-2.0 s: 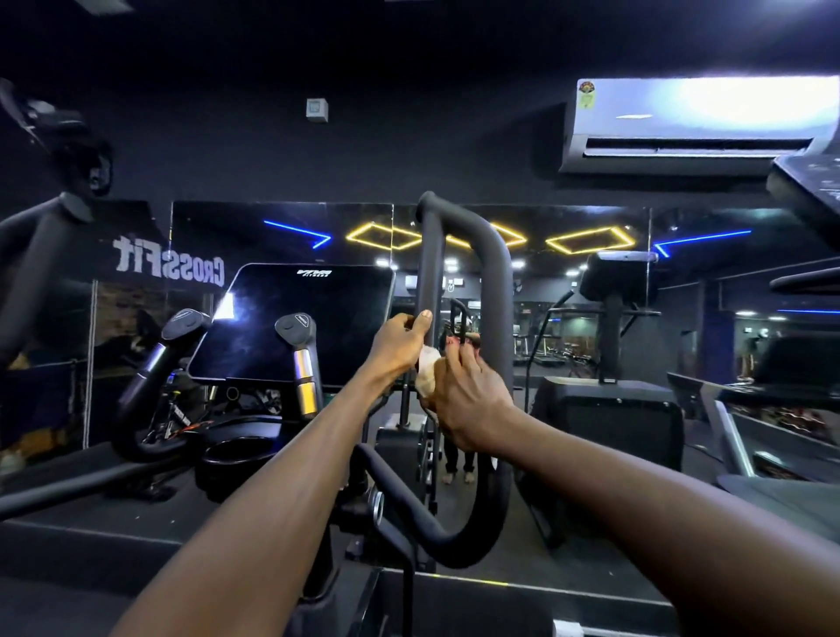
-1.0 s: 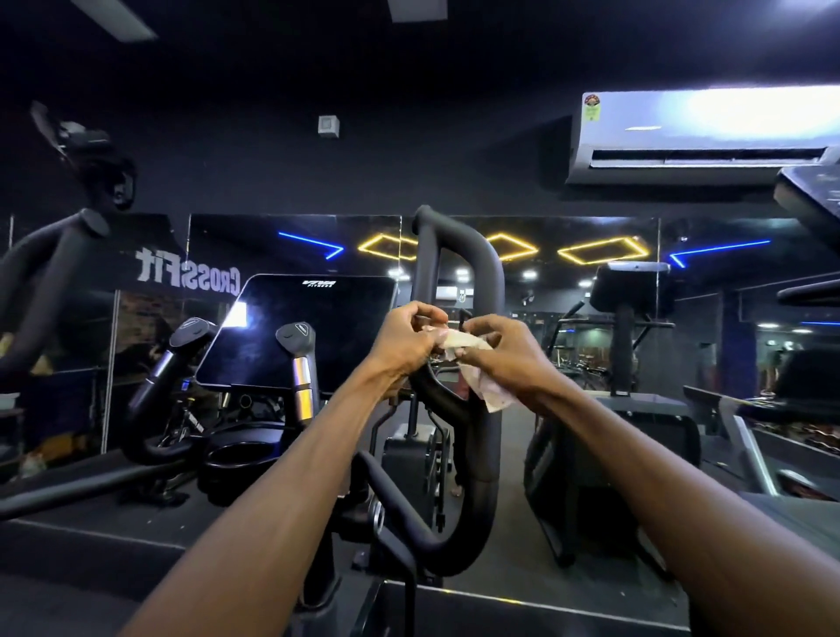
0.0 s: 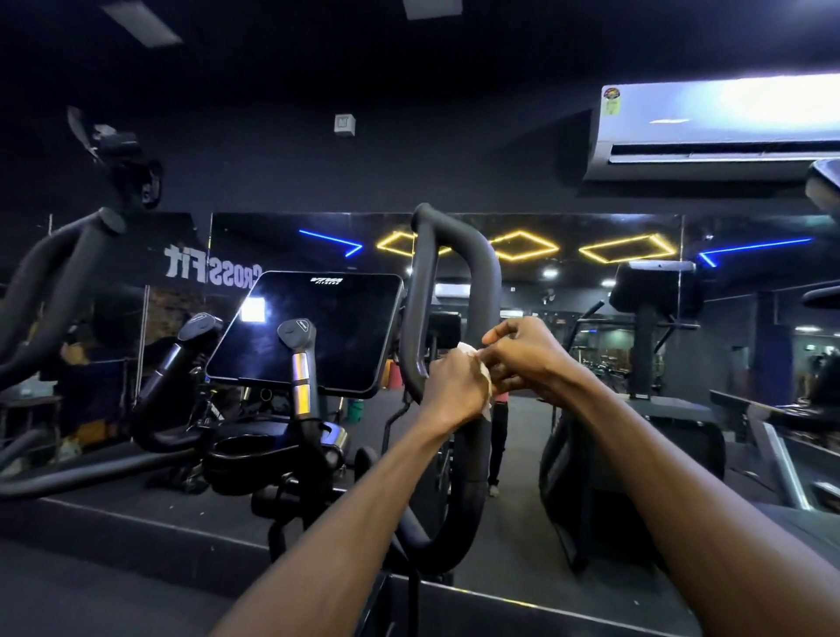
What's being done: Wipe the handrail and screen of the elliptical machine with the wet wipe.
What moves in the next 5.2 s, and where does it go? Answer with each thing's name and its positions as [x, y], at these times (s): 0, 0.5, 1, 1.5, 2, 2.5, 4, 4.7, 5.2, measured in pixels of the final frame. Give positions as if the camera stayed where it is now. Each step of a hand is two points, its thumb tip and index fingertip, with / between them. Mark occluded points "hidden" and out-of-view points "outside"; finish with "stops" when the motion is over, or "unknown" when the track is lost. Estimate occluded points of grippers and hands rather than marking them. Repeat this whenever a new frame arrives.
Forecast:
white wet wipe: [475, 365] [472, 362] [470, 360] [476, 316] [481, 275] [456, 233] [481, 335] [460, 350] [451, 308]
left hand: [490, 360]/[482, 378] [474, 297]/[506, 342] [495, 345]/[469, 351] [464, 314]/[483, 334] [474, 272]/[497, 289] [457, 227]/[457, 234] [473, 329]/[473, 346] [445, 330]/[454, 318] [445, 283]/[449, 295]
right hand: [482, 360]/[484, 357] [501, 301]/[496, 318] [497, 279]/[504, 286] [500, 268]/[505, 290] [504, 270]/[513, 290] [501, 272]/[509, 295] [498, 325]/[475, 362] [476, 329]/[474, 331] [461, 289]/[458, 283]

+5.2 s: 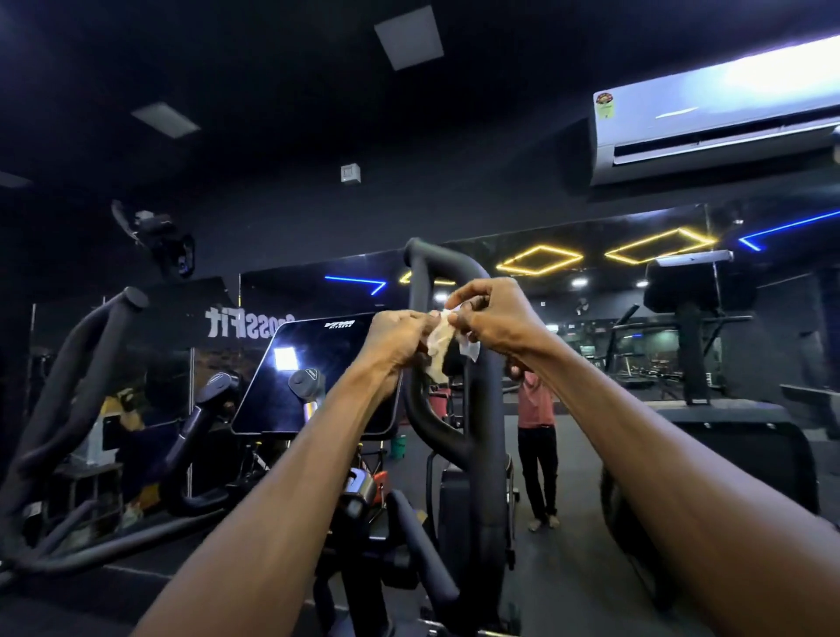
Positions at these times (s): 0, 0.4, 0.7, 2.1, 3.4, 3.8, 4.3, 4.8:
white wet wipe: [446, 339] [432, 278] [450, 268] [406, 249] [443, 248] [467, 257] [477, 277] [488, 298]
left hand: [438, 314]/[443, 326] [406, 258]/[410, 270] [433, 240]/[432, 250] [417, 247]/[420, 259] [397, 255]/[404, 262] [414, 263]/[411, 267] [420, 268]/[413, 266] [432, 292]/[420, 283]
right hand: [453, 318]/[449, 313] [470, 273]/[461, 271] [465, 252]/[473, 252] [406, 232]/[418, 234] [427, 247]/[451, 252] [459, 256]/[476, 267] [457, 256]/[476, 268] [475, 290]/[490, 304]

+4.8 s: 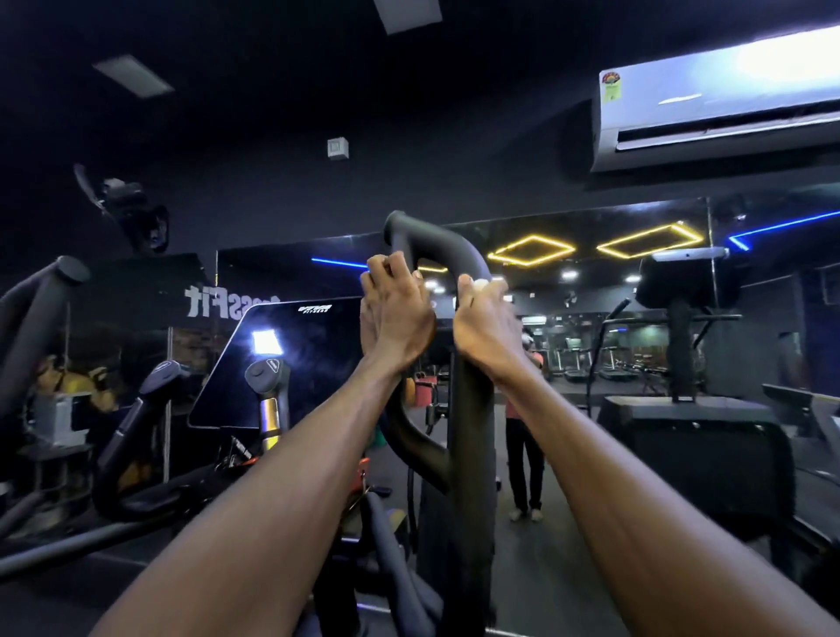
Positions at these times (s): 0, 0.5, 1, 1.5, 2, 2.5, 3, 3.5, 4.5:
white wet wipe: [480, 285] [474, 322] [476, 375] [480, 342] [483, 313] [485, 288] [483, 268] [459, 242] [444, 414]
left hand: [415, 275]/[401, 264] [423, 331]/[399, 287] [412, 357]/[399, 303] [409, 363]/[400, 304] [409, 363]/[401, 304] [407, 351]/[399, 304] [410, 344]/[400, 302] [409, 348]/[398, 305] [402, 353]/[395, 317]
right hand: [466, 274]/[483, 292] [467, 315]/[498, 312] [466, 367]/[482, 374] [491, 403]/[453, 430] [501, 322]/[448, 352] [485, 286]/[463, 283] [482, 257]/[442, 278] [453, 273]/[432, 268] [470, 421]/[444, 390]

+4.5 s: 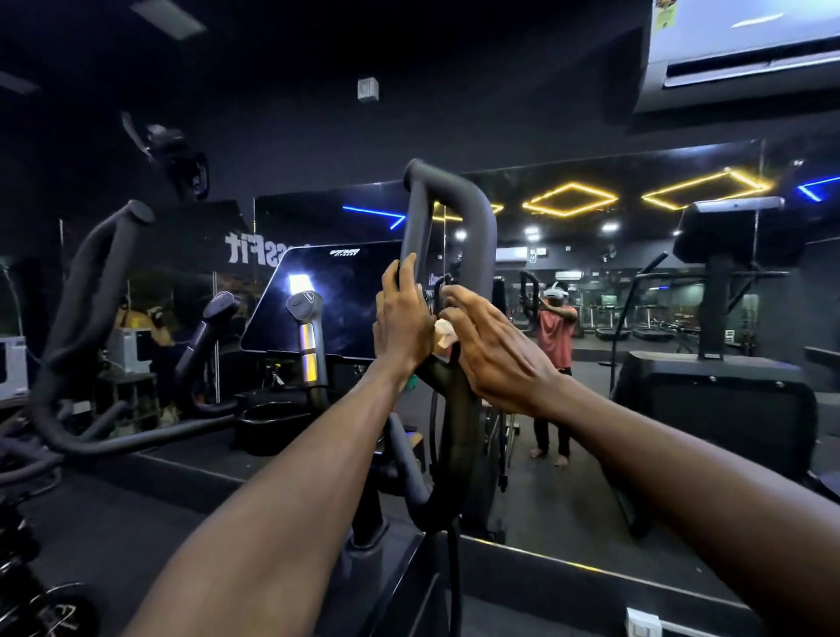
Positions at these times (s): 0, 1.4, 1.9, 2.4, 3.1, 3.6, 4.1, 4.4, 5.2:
white wet wipe: [445, 335] [477, 399] hidden hidden [466, 515] [468, 509] [448, 530] [438, 520] [400, 446]
left hand: [415, 288]/[411, 256] [435, 320]/[438, 323] [424, 326]/[429, 332] [425, 329]/[431, 337] [430, 358]/[426, 338] [425, 364]/[425, 340] [427, 371]/[424, 345] [420, 388]/[409, 360] [405, 433]/[424, 437]
right hand: [466, 340]/[447, 317] [483, 424]/[476, 402] [462, 428]/[452, 422] [465, 410]/[462, 397] [457, 498]/[431, 486] [458, 487]/[440, 480] [447, 498]/[441, 515] [429, 497]/[435, 512] [418, 451]/[396, 447]

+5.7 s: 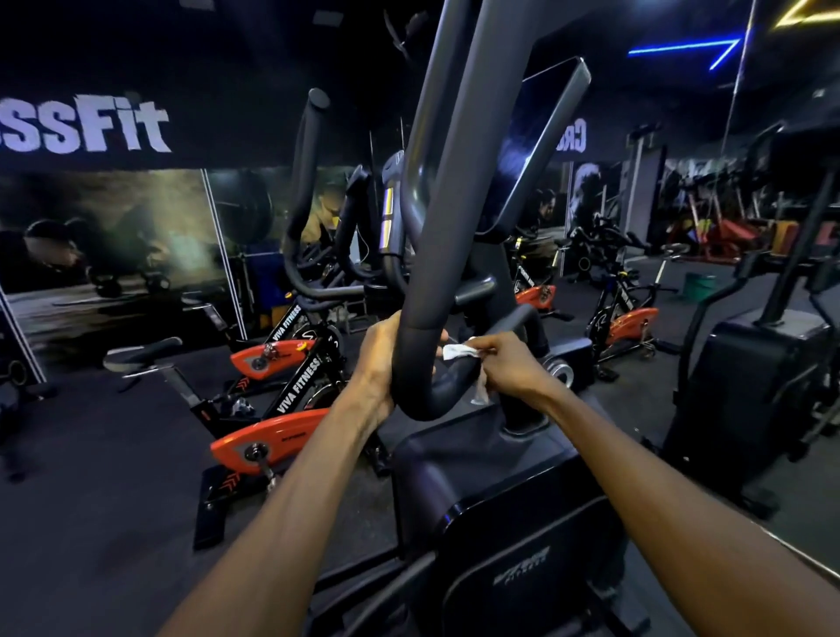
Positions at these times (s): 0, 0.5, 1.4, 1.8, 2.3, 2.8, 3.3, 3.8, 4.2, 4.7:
white wet wipe: [465, 356] [480, 353] [450, 323] [428, 352] [426, 369] [422, 416] [454, 384] [488, 382] [525, 348] [444, 393]
left hand: [413, 318]/[441, 329] [433, 329]/[436, 334] [412, 290]/[466, 299] [411, 348]/[434, 342] [395, 355]/[422, 331] [408, 392]/[432, 363] [453, 375]/[485, 377] [489, 382]/[498, 382] [517, 332]/[526, 350] [456, 384]/[466, 395]
right hand: [485, 366]/[457, 361] [466, 341]/[460, 332] [482, 349]/[459, 341] [501, 377]/[484, 371] [482, 256]/[455, 296] [414, 248]/[433, 261] [423, 254]/[430, 270] [429, 257]/[435, 270] [418, 255]/[436, 268] [416, 263]/[441, 264]

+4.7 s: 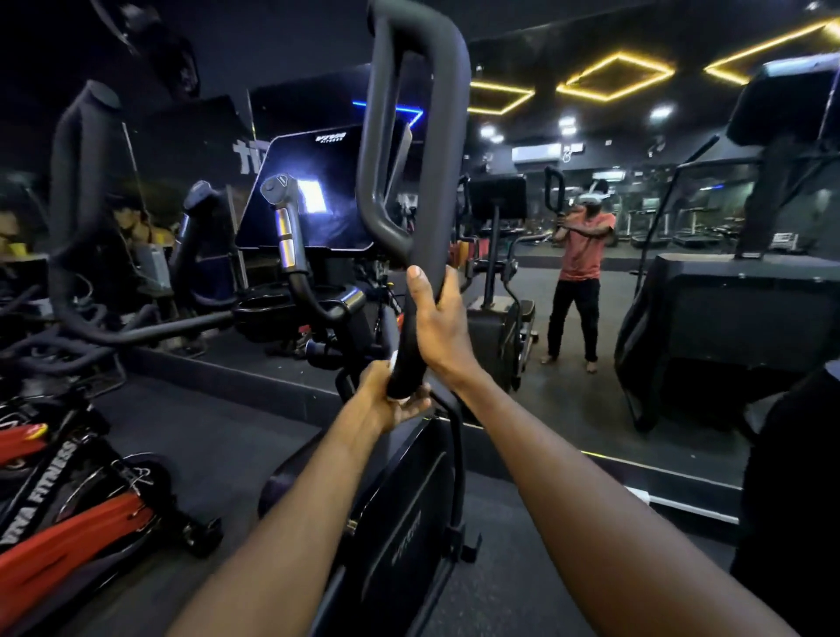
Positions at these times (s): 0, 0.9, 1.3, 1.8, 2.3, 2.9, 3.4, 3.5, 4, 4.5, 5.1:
white wet wipe: [396, 378] [484, 317] [453, 268] [402, 233] [373, 236] [382, 192] [391, 158] [397, 140] [386, 122] [403, 140] [389, 208]
left hand: [401, 369]/[418, 372] [480, 321]/[487, 325] [450, 253]/[451, 267] [386, 239]/[383, 236] [372, 251]/[365, 238] [369, 214]/[373, 207] [373, 191]/[384, 189] [375, 183]/[386, 183] [381, 152]/[380, 160] [379, 156]/[383, 163] [390, 201]/[380, 191]
right hand: [414, 268]/[417, 269] [491, 305]/[488, 307] [458, 263]/[457, 261] [415, 217]/[408, 213] [383, 260]/[373, 227] [381, 221]/[375, 177] [392, 180]/[383, 145] [399, 159]/[389, 130] [398, 120]/[379, 125] [399, 165]/[404, 142] [388, 214]/[390, 203]

